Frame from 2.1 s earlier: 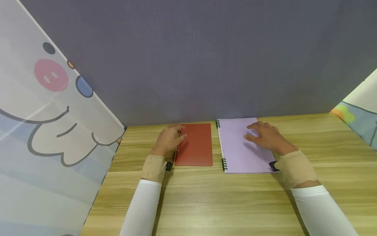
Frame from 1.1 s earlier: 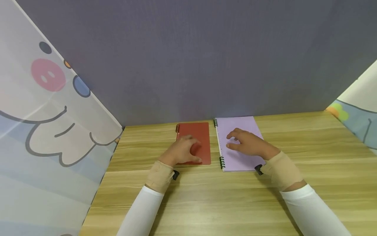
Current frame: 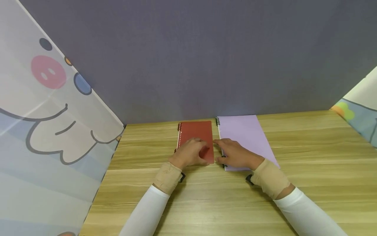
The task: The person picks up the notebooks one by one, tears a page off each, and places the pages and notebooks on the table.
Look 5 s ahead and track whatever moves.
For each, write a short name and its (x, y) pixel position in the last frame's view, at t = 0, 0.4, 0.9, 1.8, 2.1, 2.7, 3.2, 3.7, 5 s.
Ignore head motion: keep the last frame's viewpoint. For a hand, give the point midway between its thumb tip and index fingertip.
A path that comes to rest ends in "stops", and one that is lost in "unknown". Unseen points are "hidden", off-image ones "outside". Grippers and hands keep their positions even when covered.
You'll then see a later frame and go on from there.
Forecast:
left hand: (209, 158) (206, 159) (205, 160) (204, 160) (207, 160) (208, 152) (208, 149) (206, 146) (181, 125)
right hand: (215, 151) (215, 152) (215, 153) (214, 155) (214, 154) (215, 155) (213, 158) stops

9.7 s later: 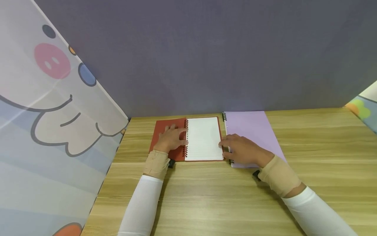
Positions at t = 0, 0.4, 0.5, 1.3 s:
right hand: (222, 153) (217, 135) (217, 128) (218, 116)

